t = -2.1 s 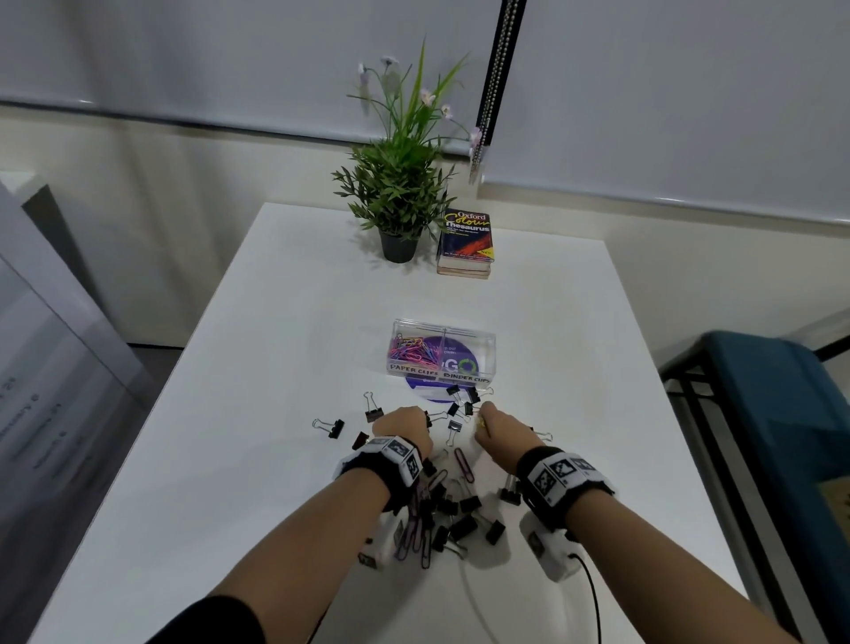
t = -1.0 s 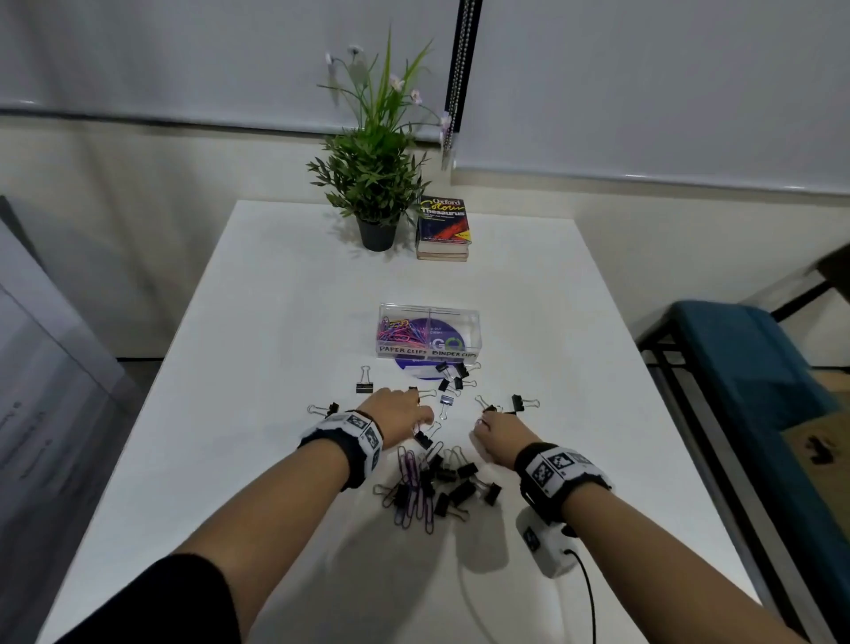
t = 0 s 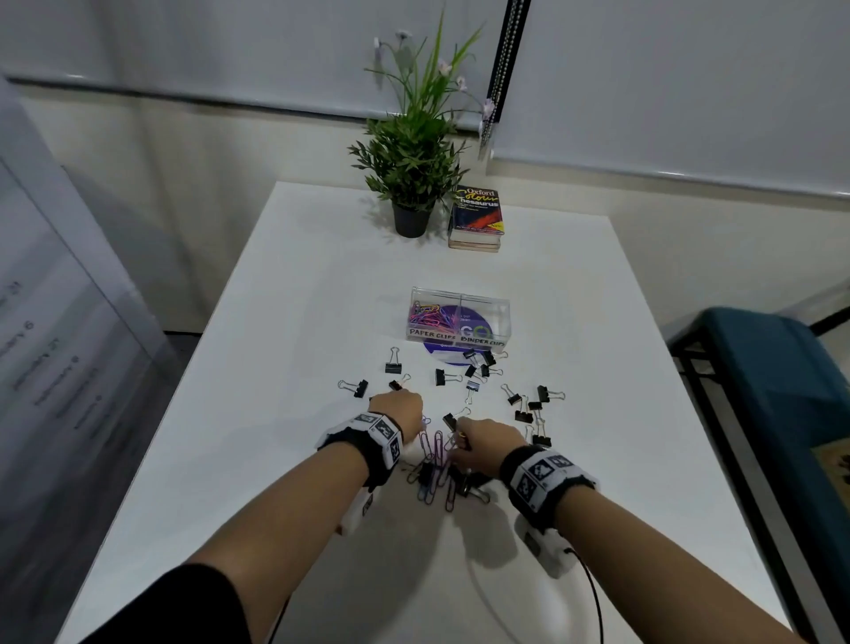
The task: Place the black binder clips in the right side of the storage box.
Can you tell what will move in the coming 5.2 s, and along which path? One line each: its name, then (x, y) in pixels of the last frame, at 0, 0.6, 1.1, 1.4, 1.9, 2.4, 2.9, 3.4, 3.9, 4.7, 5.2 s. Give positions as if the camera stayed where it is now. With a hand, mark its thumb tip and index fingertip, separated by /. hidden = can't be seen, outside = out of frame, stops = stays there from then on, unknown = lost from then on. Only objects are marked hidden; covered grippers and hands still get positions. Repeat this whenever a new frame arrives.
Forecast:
black binder clip: hidden (425, 473) (425, 473) (425, 473) (425, 473) (425, 473) (425, 473) (424, 472) (396, 430) stops
pink paper clip: (399, 433) (370, 446) (381, 446) hidden hidden hidden hidden hidden hidden hidden hidden
left hand: (423, 418)/(410, 414) (323, 421)/(341, 420) (375, 441)/(370, 437) (369, 430)/(384, 422) (410, 443)/(437, 427) (418, 442)/(414, 436) (382, 435)/(395, 434) (426, 484)/(421, 451) (393, 423)/(390, 416) (431, 479)/(414, 460) (411, 464)/(408, 454)
right hand: (450, 449)/(462, 443) (457, 434)/(470, 430) (464, 440)/(461, 445) (468, 411)/(472, 403) (443, 444)/(448, 435) (455, 450)/(461, 453) (468, 451)/(454, 451) (462, 494)/(456, 481) (460, 483)/(460, 477) (440, 471)/(456, 469) (468, 439)/(469, 445)

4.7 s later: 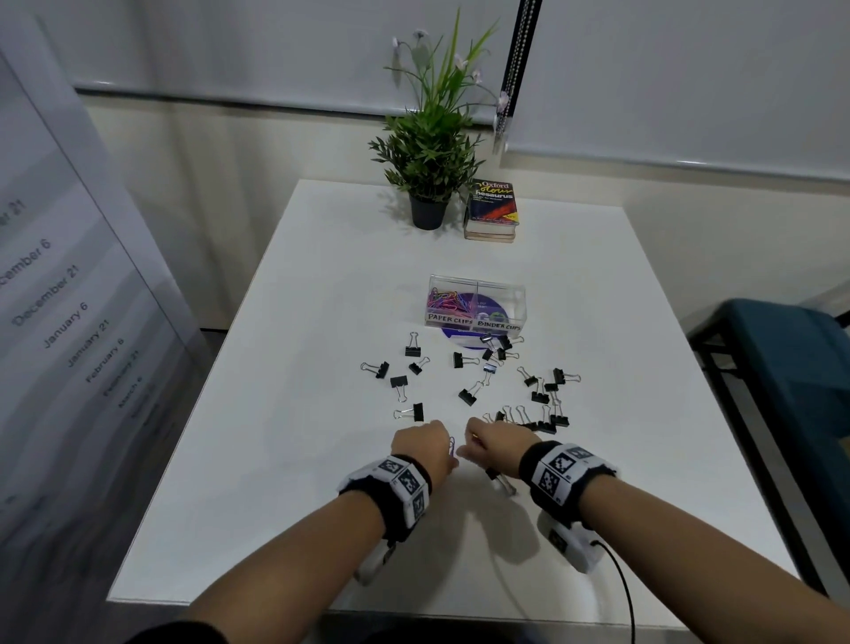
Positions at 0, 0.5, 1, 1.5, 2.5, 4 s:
bunch of colored paper clips: (452, 447) (447, 445) (397, 346) (452, 292) stops
left hand: (451, 454)/(434, 437) (431, 439)/(428, 431) (392, 351)/(399, 352) (440, 291)/(441, 299) (461, 376)/(476, 360) (447, 436)/(466, 390)
right hand: (459, 446)/(475, 444) (486, 416)/(487, 420) (461, 288)/(461, 291) (475, 297)/(464, 288) (530, 404)/(533, 375) (530, 430)/(550, 419)

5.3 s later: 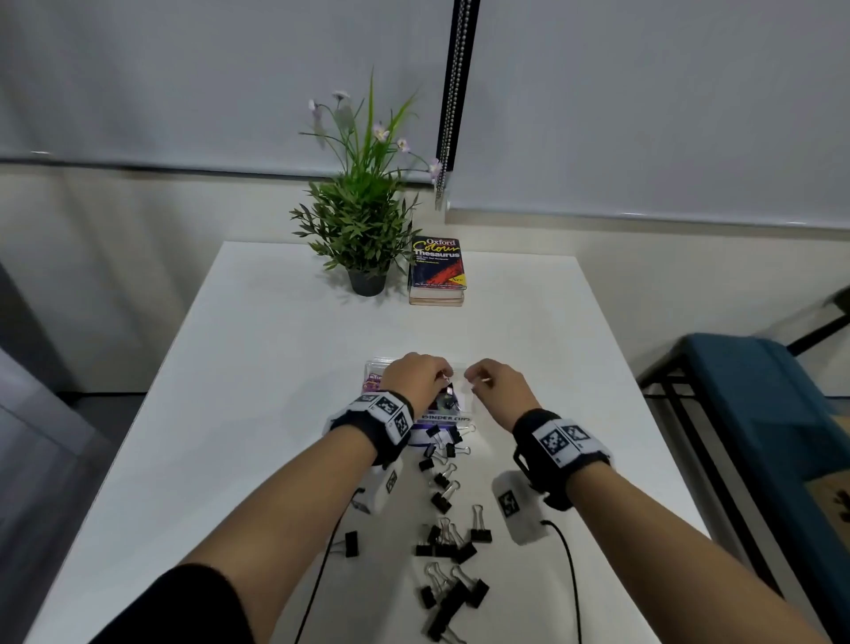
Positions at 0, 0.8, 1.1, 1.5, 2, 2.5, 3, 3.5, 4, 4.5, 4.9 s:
bunch of black binder clips: (452, 588) (455, 593) (448, 571) (458, 561) (451, 527) (506, 519) (486, 510) (453, 514) (428, 505) (423, 513) (455, 417)
left hand: (443, 373)/(450, 369) (439, 612)/(444, 562) (422, 581)/(432, 540) (406, 547)/(422, 532) (415, 548)/(422, 534) (357, 509)/(379, 539) (403, 582)/(379, 542) (345, 519)/(338, 529) (345, 563)/(338, 524) (350, 518)/(335, 511) (335, 476)/(336, 484)
right hand: (484, 381)/(467, 377) (468, 595)/(463, 550) (482, 577)/(477, 546) (465, 567)/(457, 537) (457, 558)/(453, 533) (502, 524)/(493, 534) (471, 524)/(491, 508) (460, 507)/(462, 517) (416, 524)/(435, 506) (444, 520)/(438, 503) (454, 428)/(452, 416)

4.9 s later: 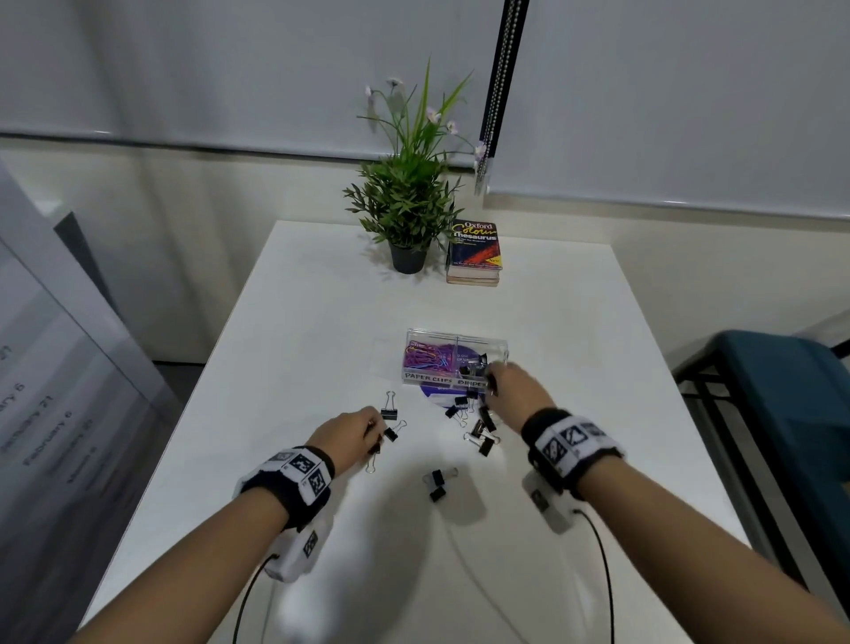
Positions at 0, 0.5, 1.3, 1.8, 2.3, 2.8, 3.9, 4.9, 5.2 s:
bunch of black binder clips: (489, 382) (481, 363) stops
left hand: (380, 425)/(380, 433) (419, 374)/(421, 374) (480, 409)/(478, 398) (433, 487)/(445, 463) (432, 470)/(440, 447) (405, 441)/(413, 439) (360, 446)/(354, 431) (369, 431)/(375, 436) (383, 452)/(373, 436)
right hand: (489, 389)/(487, 380) (492, 356)/(482, 348) (477, 454)/(484, 424) (477, 443)/(473, 425) (468, 448)/(469, 432) (483, 439)/(467, 435) (405, 439)/(409, 430) (417, 456)/(412, 439) (416, 453)/(412, 435)

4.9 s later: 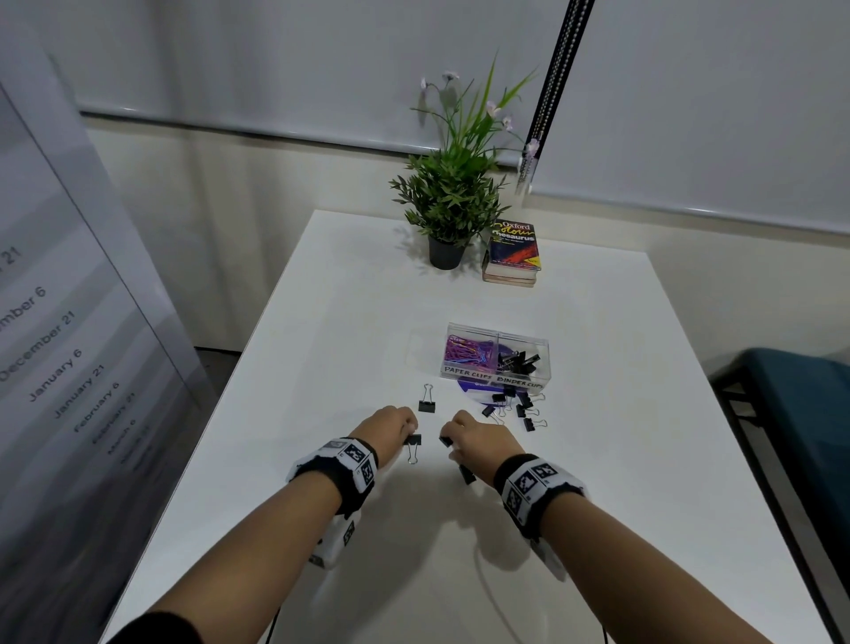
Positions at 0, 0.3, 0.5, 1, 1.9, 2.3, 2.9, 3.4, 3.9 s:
black binder clip: (426, 404) (426, 404) (426, 404) (426, 404) (426, 404) (426, 404) (430, 405) (445, 402) hidden
left hand: (407, 422)/(412, 428) (420, 444)/(410, 428) (417, 439)/(410, 433) (405, 461)/(411, 439) (420, 428)/(401, 420) (410, 417)/(407, 412) (442, 386)/(415, 391) (449, 406)/(431, 396) (496, 390)/(489, 384)
right hand: (455, 450)/(450, 434) (454, 447)/(450, 429) (453, 449)/(460, 441) (467, 489)/(465, 459) (488, 414)/(496, 409) (502, 424)/(507, 421) (545, 408)/(549, 410) (526, 434)/(532, 419) (545, 407)/(532, 386)

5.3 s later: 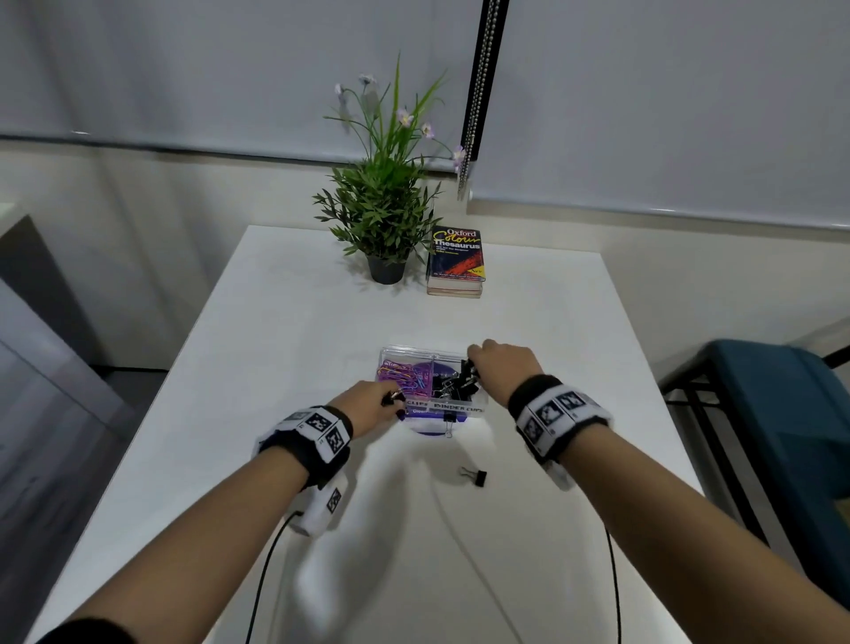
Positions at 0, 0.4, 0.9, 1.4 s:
left hand: (399, 402)/(393, 407) (429, 363)/(430, 357) (462, 408)/(468, 405) (426, 429)/(440, 421)
right hand: (486, 364)/(478, 354) (467, 369)/(457, 355) (479, 463)/(478, 462) (479, 466)/(479, 464)

